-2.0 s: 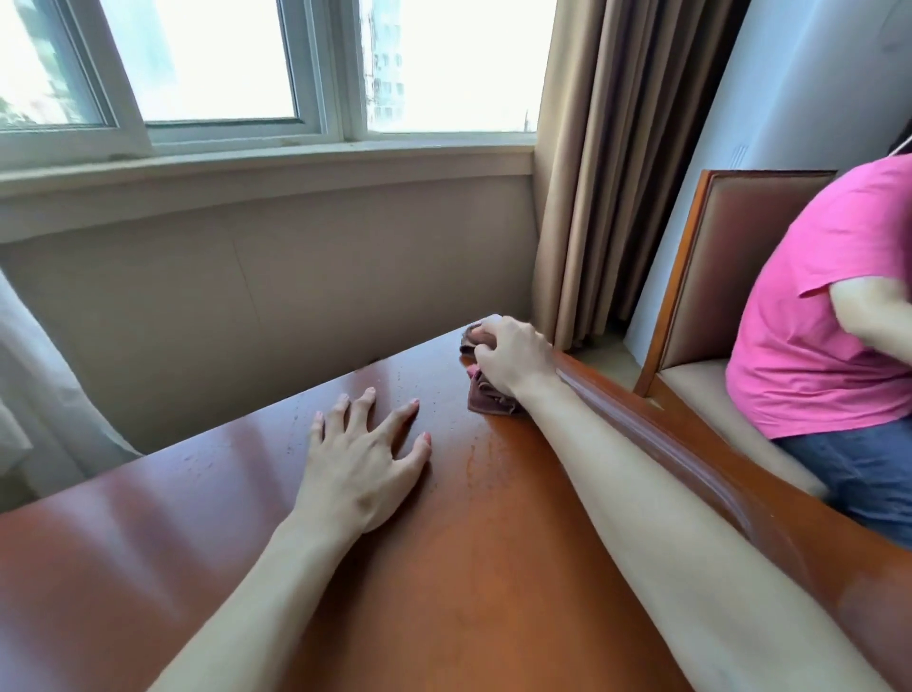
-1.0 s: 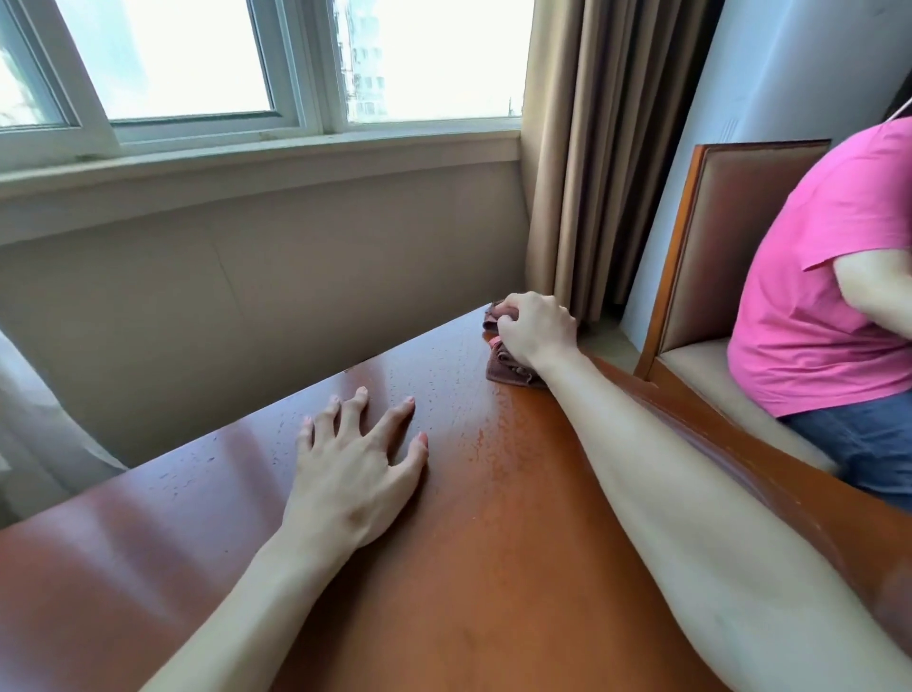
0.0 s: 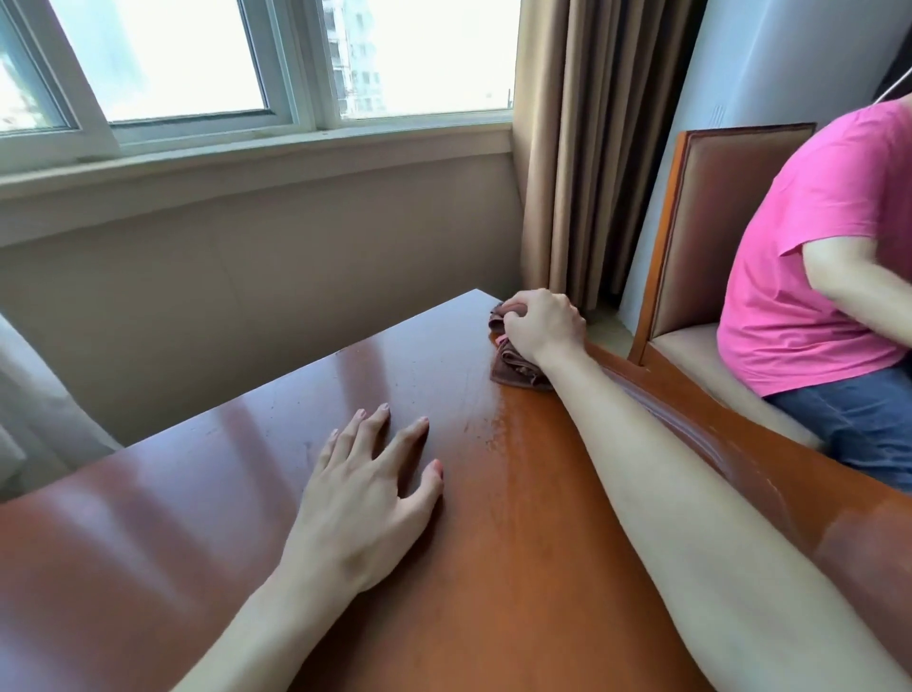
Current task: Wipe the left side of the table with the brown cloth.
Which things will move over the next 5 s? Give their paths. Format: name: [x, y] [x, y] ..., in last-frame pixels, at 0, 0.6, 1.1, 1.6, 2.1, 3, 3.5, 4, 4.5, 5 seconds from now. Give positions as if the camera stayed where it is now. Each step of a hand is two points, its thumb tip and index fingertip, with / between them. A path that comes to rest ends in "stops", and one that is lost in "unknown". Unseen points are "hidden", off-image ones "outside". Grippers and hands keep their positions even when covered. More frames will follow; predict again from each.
folded brown cloth with pink tag: [510, 351] [516, 550] [514, 399] [504, 404] [565, 609] [551, 548] [579, 474] [562, 401] outside [603, 374]
left hand: [432, 464]/[422, 409] [431, 463]/[419, 416] [430, 469]/[423, 414] [441, 460]/[423, 411] [467, 505]/[439, 440] [466, 499]/[444, 443] [466, 504]/[446, 447] [466, 496]/[446, 442] [532, 542]/[503, 471] [526, 553]/[505, 469]
right hand: [513, 317]/[501, 308] [500, 487]/[480, 469] [510, 360]/[498, 352] [515, 362]/[502, 359] [538, 532]/[512, 490] [537, 486]/[515, 448] [571, 420]/[553, 397] [564, 361]/[552, 350] [635, 626]/[587, 568] [602, 337]/[586, 331]

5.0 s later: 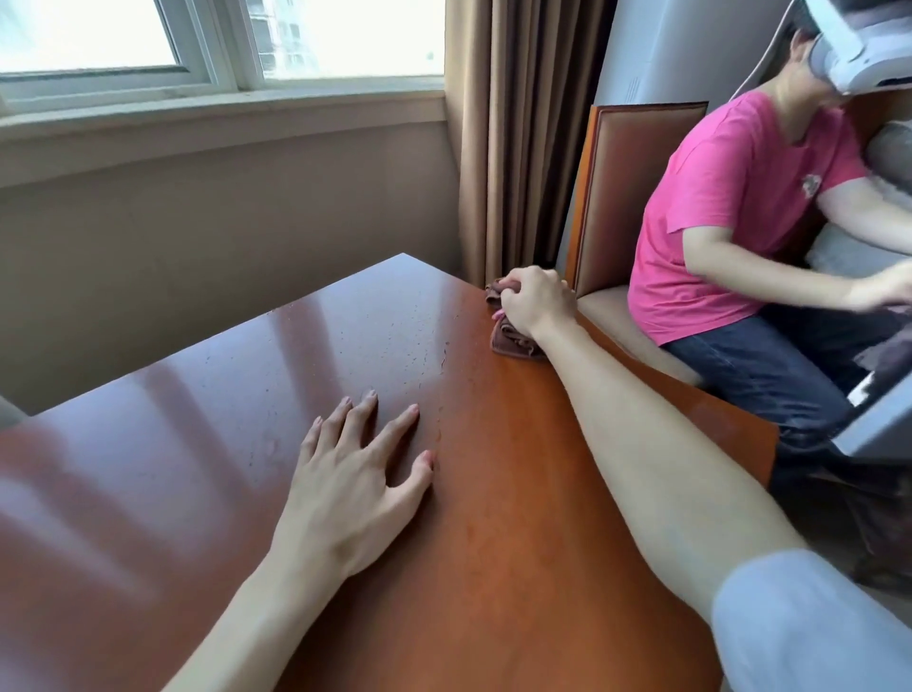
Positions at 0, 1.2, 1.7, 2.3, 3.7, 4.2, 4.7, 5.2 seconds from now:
folded brown cloth with pink tag: [510, 324] [517, 334] [536, 540] [525, 353] [548, 374] [589, 549] [576, 360] [619, 593]
left hand: [426, 456]/[416, 399] [429, 455]/[416, 402] [424, 454]/[410, 405] [424, 455]/[413, 399] [419, 455]/[413, 407] [474, 464]/[461, 422] [471, 470]/[458, 412] [476, 477]/[458, 416]
right hand: [507, 291]/[496, 288] [518, 298]/[509, 293] [521, 476]/[497, 437] [526, 312]/[513, 301] [545, 336]/[534, 322] [573, 484]/[545, 451] [576, 327]/[565, 321] [603, 526]/[573, 484]

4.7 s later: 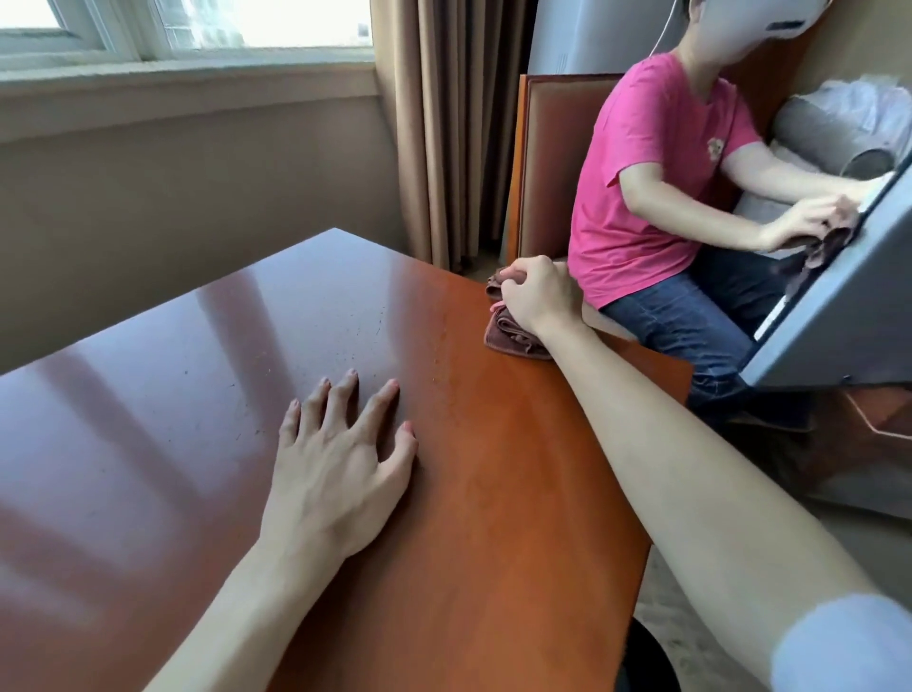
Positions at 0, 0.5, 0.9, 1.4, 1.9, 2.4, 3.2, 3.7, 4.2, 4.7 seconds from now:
folded brown cloth with pink tag: [512, 320] [550, 524] [548, 356] [567, 493] [595, 392] [621, 431] [602, 444] [527, 351] [456, 630] [621, 390]
left hand: [404, 425]/[392, 373] [407, 430]/[392, 377] [407, 429]/[393, 379] [407, 431]/[395, 376] [407, 433]/[393, 380] [408, 431]/[394, 383] [406, 432]/[394, 382] [405, 429]/[393, 380] [368, 429]/[375, 365] [298, 483]/[300, 412]
right hand: [509, 286]/[500, 282] [532, 463]/[504, 429] [538, 319]/[523, 305] [547, 433]/[520, 400] [594, 345]/[577, 328] [613, 388]/[592, 364] [596, 391]/[581, 367] [533, 304]/[520, 296] [405, 569]/[351, 531] [612, 350]/[586, 332]

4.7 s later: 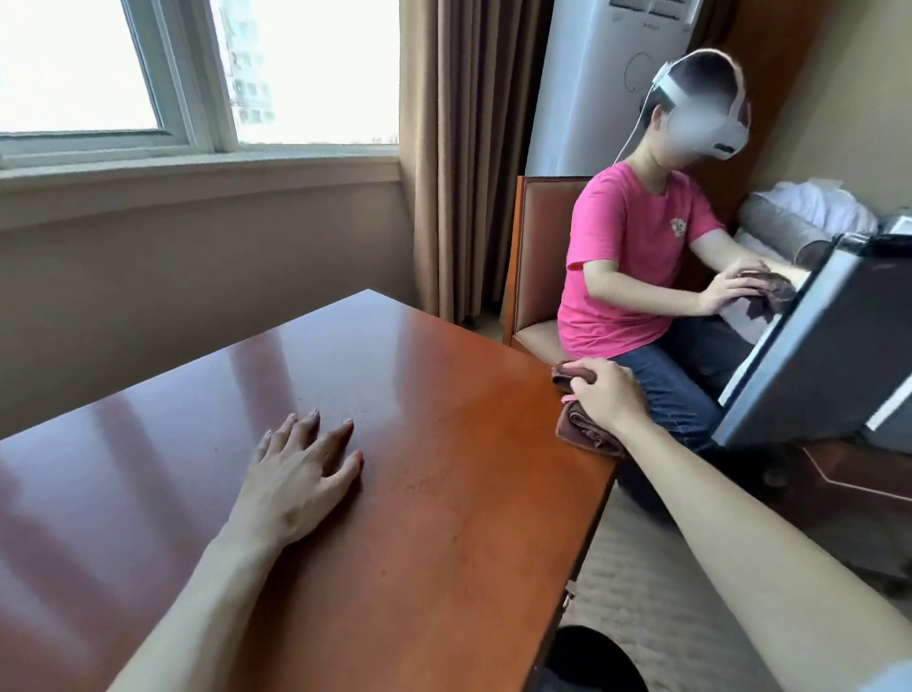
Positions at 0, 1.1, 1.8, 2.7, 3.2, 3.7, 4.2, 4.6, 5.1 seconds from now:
folded brown cloth with pink tag: [583, 414] [608, 420] [513, 400] [451, 498] [442, 372] [276, 646] [276, 405] [301, 378] [291, 533]
left hand: [357, 456]/[351, 417] [358, 452]/[351, 413] [355, 454]/[350, 415] [357, 455]/[351, 414] [354, 449]/[351, 411] [193, 461]/[189, 443] [87, 496]/[66, 468] [85, 493]/[63, 462] [83, 497]/[60, 472]
right hand: [576, 384]/[558, 371] [615, 384]/[605, 378] [511, 365]/[496, 359] [423, 458]/[396, 428] [437, 343]/[425, 333] [231, 592]/[188, 564] [258, 380]/[239, 367] [290, 352]/[280, 339] [261, 498]/[224, 477]

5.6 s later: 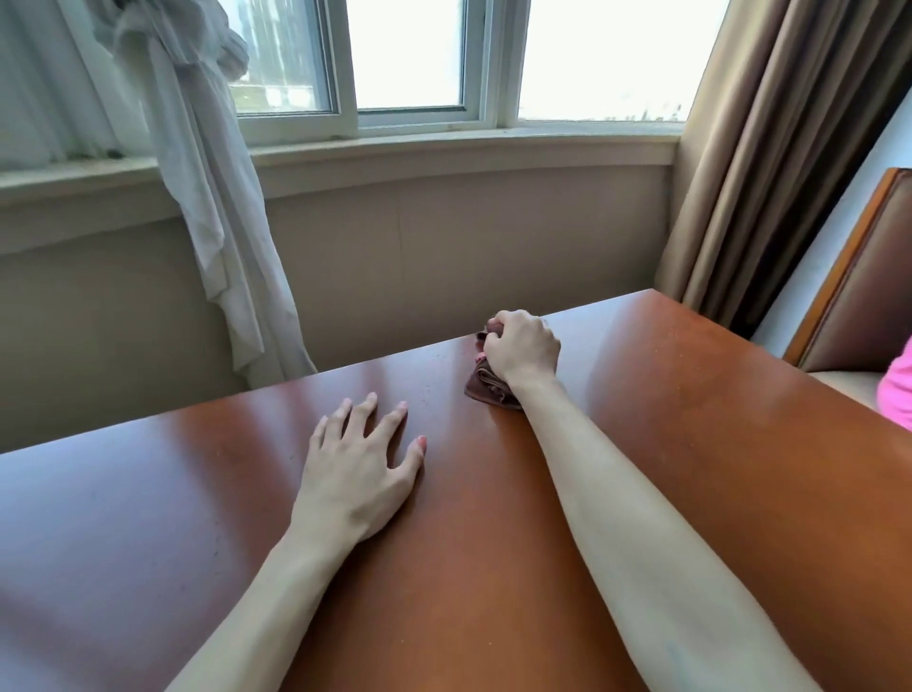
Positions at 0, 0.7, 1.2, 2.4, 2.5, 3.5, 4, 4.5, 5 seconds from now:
folded brown cloth with pink tag: [492, 372] [498, 420] [514, 648] [407, 473] [429, 520] [616, 570] [650, 590] [570, 446] [521, 436]
left hand: [419, 439]/[403, 398] [431, 449]/[403, 405] [393, 482]/[388, 448] [356, 518]/[343, 462] [355, 519]/[343, 465] [513, 532]/[493, 466] [513, 537]/[496, 473] [519, 545]/[501, 470] [506, 538]/[486, 483]
right hand: [499, 338]/[488, 329] [500, 382]/[490, 370] [481, 584]/[437, 545] [402, 430]/[384, 425] [418, 470]/[401, 465] [607, 517]/[584, 491] [627, 532]/[595, 500] [570, 402]/[551, 384] [516, 398]/[498, 389]

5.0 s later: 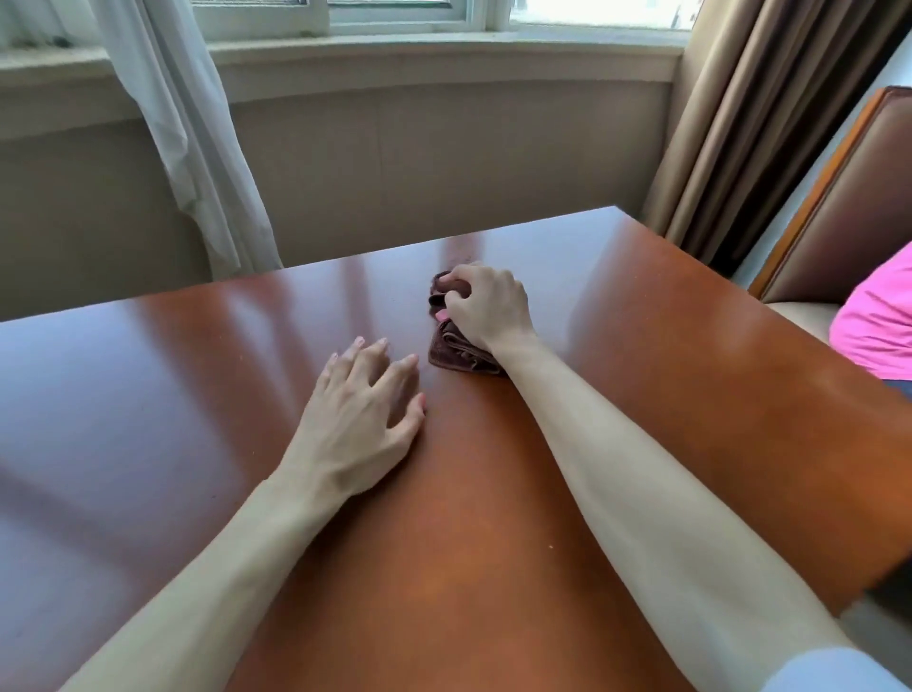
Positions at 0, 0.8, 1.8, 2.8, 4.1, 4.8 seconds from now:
folded brown cloth with pink tag: [459, 331] [597, 563] outside [324, 385] [586, 467] [724, 571]
left hand: [421, 401]/[415, 363] [418, 642]/[401, 541] outside/[278, 641] [115, 538]/[98, 468] [344, 621]/[342, 531] [509, 474]/[488, 412]
right hand: [454, 295]/[441, 288] [589, 512]/[553, 488] outside [302, 347]/[287, 327] [584, 428]/[563, 404] [726, 509]/[700, 476]

